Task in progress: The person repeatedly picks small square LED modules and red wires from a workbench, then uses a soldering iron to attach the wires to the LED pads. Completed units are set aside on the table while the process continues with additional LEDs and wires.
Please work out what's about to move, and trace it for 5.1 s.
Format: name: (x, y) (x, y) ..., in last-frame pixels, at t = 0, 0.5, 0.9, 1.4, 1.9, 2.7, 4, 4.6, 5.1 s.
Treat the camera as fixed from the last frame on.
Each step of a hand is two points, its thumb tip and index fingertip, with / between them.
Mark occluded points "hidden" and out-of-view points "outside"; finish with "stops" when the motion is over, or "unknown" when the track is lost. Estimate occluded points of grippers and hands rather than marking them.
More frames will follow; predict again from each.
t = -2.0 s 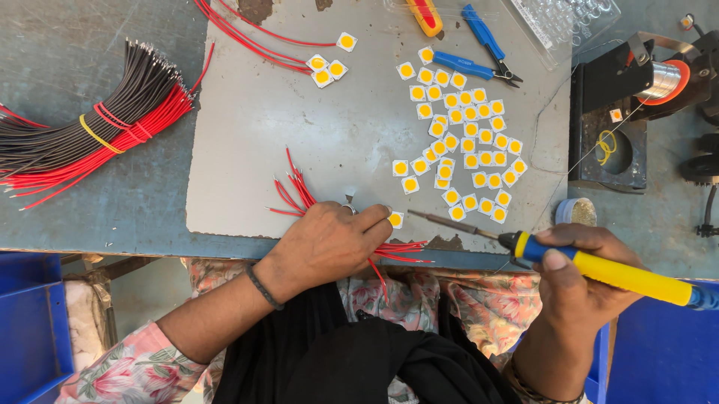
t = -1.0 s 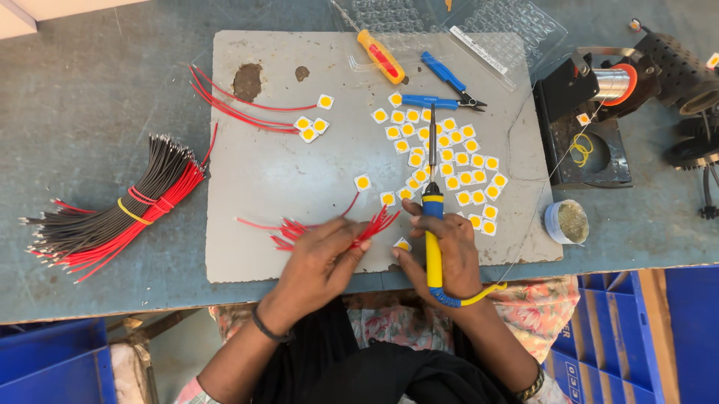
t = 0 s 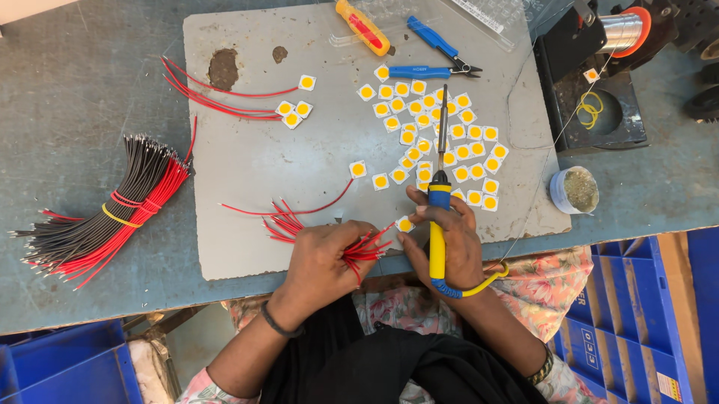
yellow and blue soldering iron: (438, 219) (438, 221) (455, 220) (591, 254) (544, 253) (547, 248) (537, 194) (426, 209) (437, 210)
small bunch of red wires: (326, 238) (334, 240) (343, 240) (344, 239) (344, 241) (345, 240) (340, 235) (293, 221) (324, 232)
square yellow and white LED module: (357, 169) (357, 169) (357, 169) (357, 169) (357, 169) (357, 169) (357, 169) (311, 174) (318, 168)
square yellow and white LED module: (404, 224) (401, 223) (402, 223) (402, 221) (402, 221) (402, 221) (393, 215) (357, 165) (357, 165)
square yellow and white LED module: (381, 181) (381, 181) (381, 181) (381, 181) (381, 181) (381, 181) (381, 181) (394, 210) (401, 218)
left hand: (372, 250)/(370, 233) (382, 251)/(378, 241) (385, 261)/(379, 243) (390, 258)/(383, 238) (387, 250)/(380, 238) (388, 249)/(382, 236) (379, 249)/(373, 230) (335, 224)/(333, 206) (373, 242)/(369, 228)
right hand: (403, 236)/(423, 213) (406, 231)/(420, 211) (428, 225)/(434, 203) (586, 251)/(583, 234) (515, 245)/(520, 237) (519, 237)/(524, 232) (519, 201)/(521, 171) (409, 227)/(404, 199) (407, 232)/(418, 201)

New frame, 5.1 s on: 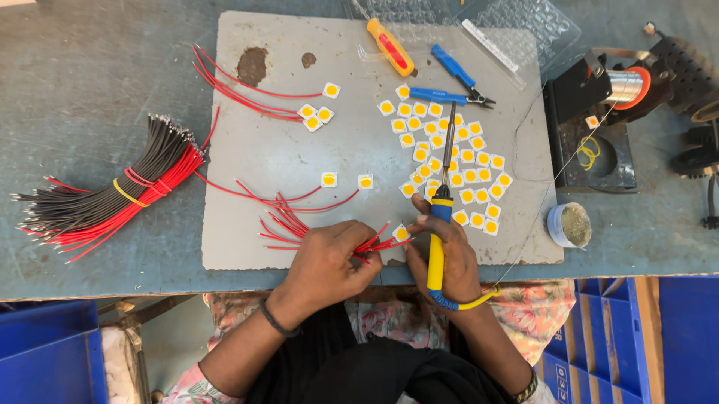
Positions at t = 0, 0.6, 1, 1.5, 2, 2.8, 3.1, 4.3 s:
yellow and blue soldering iron: (438, 230) (443, 239) (550, 258) (540, 273) (528, 270) (542, 216) (484, 200) (435, 230)
small bunch of red wires: (328, 238) (342, 251) (345, 250) (345, 252) (345, 253) (340, 244) (318, 225) (332, 239)
square yellow and white LED module: (401, 233) (400, 241) (400, 236) (400, 236) (400, 236) (396, 235) (387, 197) (400, 201)
square yellow and white LED module: (439, 207) (439, 207) (439, 207) (439, 207) (439, 207) (439, 207) (439, 207) (405, 234)
left hand: (374, 253)/(372, 239) (382, 267)/(380, 249) (378, 259)/(378, 250) (376, 256)/(375, 250) (378, 258)/(377, 251) (377, 259)/(375, 239) (359, 232)/(360, 213) (378, 261)/(376, 248)
right hand: (406, 247)/(423, 219) (415, 249)/(424, 227) (536, 264)/(545, 232) (517, 269)/(517, 258) (499, 260)/(502, 252) (529, 217)/(532, 195) (465, 212)/(471, 191) (408, 243)/(421, 222)

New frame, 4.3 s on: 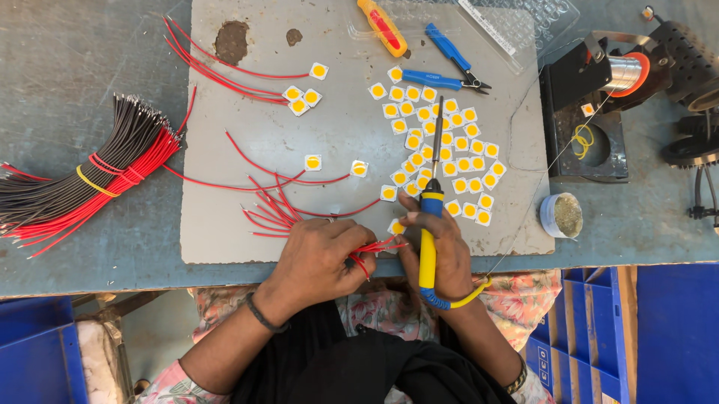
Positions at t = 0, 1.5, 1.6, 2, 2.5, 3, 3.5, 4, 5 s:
yellow and blue soldering iron: (429, 224) (532, 260) (533, 261) (528, 266) (545, 275) (556, 281) (539, 297) (525, 280) (554, 239)
small bunch of red wires: (320, 233) (332, 238) (332, 238) (332, 239) (334, 239) (340, 243) (339, 254) (335, 242) (318, 213)
square yellow and white LED module: (397, 227) (395, 234) (395, 234) (395, 234) (395, 234) (395, 234) (395, 234) (395, 234) (372, 186)
left hand: (369, 256)/(367, 243) (369, 247)/(371, 239) (370, 247)/(372, 239) (372, 253)/(376, 238) (383, 265)/(379, 243) (385, 266)/(382, 248) (378, 271)/(378, 260) (376, 266)/(377, 250) (361, 230)/(365, 206)
right hand: (401, 237)/(415, 216) (514, 255)/(512, 245) (513, 255)/(511, 245) (502, 255)/(504, 248) (522, 264)/(520, 259) (539, 272)/(535, 266) (519, 284)/(518, 274) (504, 266)/(503, 258) (535, 244)/(544, 214)

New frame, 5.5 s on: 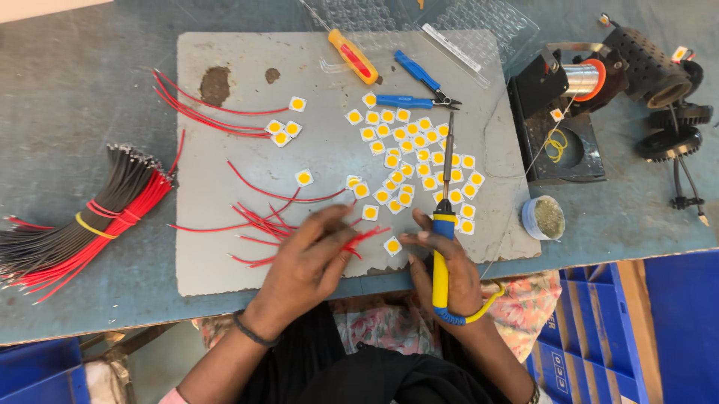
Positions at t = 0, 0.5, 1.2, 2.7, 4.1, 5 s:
yellow and blue soldering iron: (442, 247) (429, 249) (422, 249) (503, 278) (414, 230) (410, 234)
small bunch of red wires: (309, 239) (310, 257) (323, 260) (320, 252) (261, 234) (309, 252)
square yellow and white LED module: (361, 190) (361, 190) (361, 190) (361, 190) (326, 169) (331, 162)
square yellow and white LED module: (370, 212) (370, 212) (370, 212) (370, 212) (327, 186) (334, 180)
square yellow and white LED module: (392, 246) (392, 251) (386, 252) (382, 242) (331, 190) (350, 187)
left hand: (348, 248)/(354, 228) (358, 278)/(358, 263) (371, 278)/(371, 256) (365, 262)/(365, 251) (310, 225)/(307, 213) (355, 262)/(349, 247)
right hand: (411, 255)/(420, 234) (402, 258)/(408, 238) (396, 254)/(401, 238) (480, 267)/(485, 259) (397, 241)/(393, 218) (388, 244)/(393, 226)

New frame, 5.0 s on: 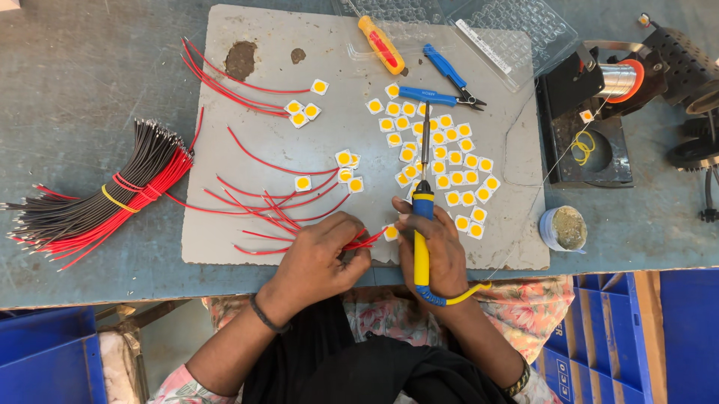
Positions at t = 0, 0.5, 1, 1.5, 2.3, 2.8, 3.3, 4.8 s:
yellow and blue soldering iron: (422, 227) (423, 227) (485, 231) (532, 255) (498, 245) (509, 232) (495, 231) (504, 226)
small bunch of red wires: (320, 238) (327, 242) (324, 238) (323, 234) (323, 227) (320, 220) stops
right hand: (399, 235)/(405, 217) (399, 241)/(405, 217) (472, 237)/(483, 203) (518, 250)/(515, 242) (470, 236)/(474, 229) (488, 224)/(491, 219) (469, 222)/(473, 215) (479, 219)/(484, 212)

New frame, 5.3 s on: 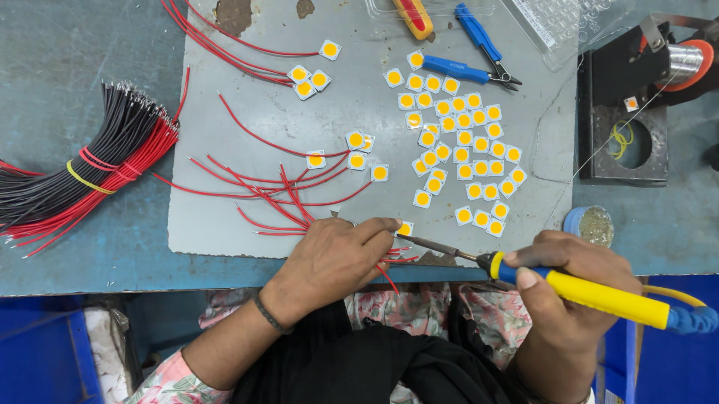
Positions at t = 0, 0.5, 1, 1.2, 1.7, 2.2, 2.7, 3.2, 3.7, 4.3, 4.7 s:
yellow and blue soldering iron: (547, 281) (571, 281) (547, 280) (543, 286) (570, 283) (562, 233) (477, 239) (462, 259) (460, 260) (561, 303) outside
small bunch of red wires: (331, 236) (333, 236) (332, 237) (333, 237) (332, 237) (329, 235) (304, 235) (326, 260) (333, 262) (338, 259) (327, 252)
square yellow and white LED module: (404, 229) (404, 229) (404, 229) (404, 229) (404, 229) (401, 221) (366, 188) (373, 200) stops
square yellow and white LED module: (464, 215) (464, 215) (464, 215) (464, 215) (464, 215) (464, 215) (408, 236) (416, 243) (414, 251) (420, 254) (420, 254)
left hand: (382, 261)/(380, 243) (383, 264)/(380, 244) (383, 265)/(381, 245) (384, 263)/(380, 244) (382, 265)/(380, 244) (379, 253)/(378, 234) (360, 234)/(359, 220) (380, 279)/(380, 263) (385, 285)/(385, 268) (388, 283)/(387, 263) (375, 271)/(376, 253)
right hand: (516, 270)/(519, 255) (544, 271)/(546, 254) (515, 269)/(520, 258) (512, 275)/(516, 262) (547, 273)/(547, 258) (544, 240)/(552, 198) (433, 246)/(459, 224) (433, 262)/(446, 247) (421, 264)/(444, 249) (548, 308)/(572, 269) (718, 300)/(706, 296)

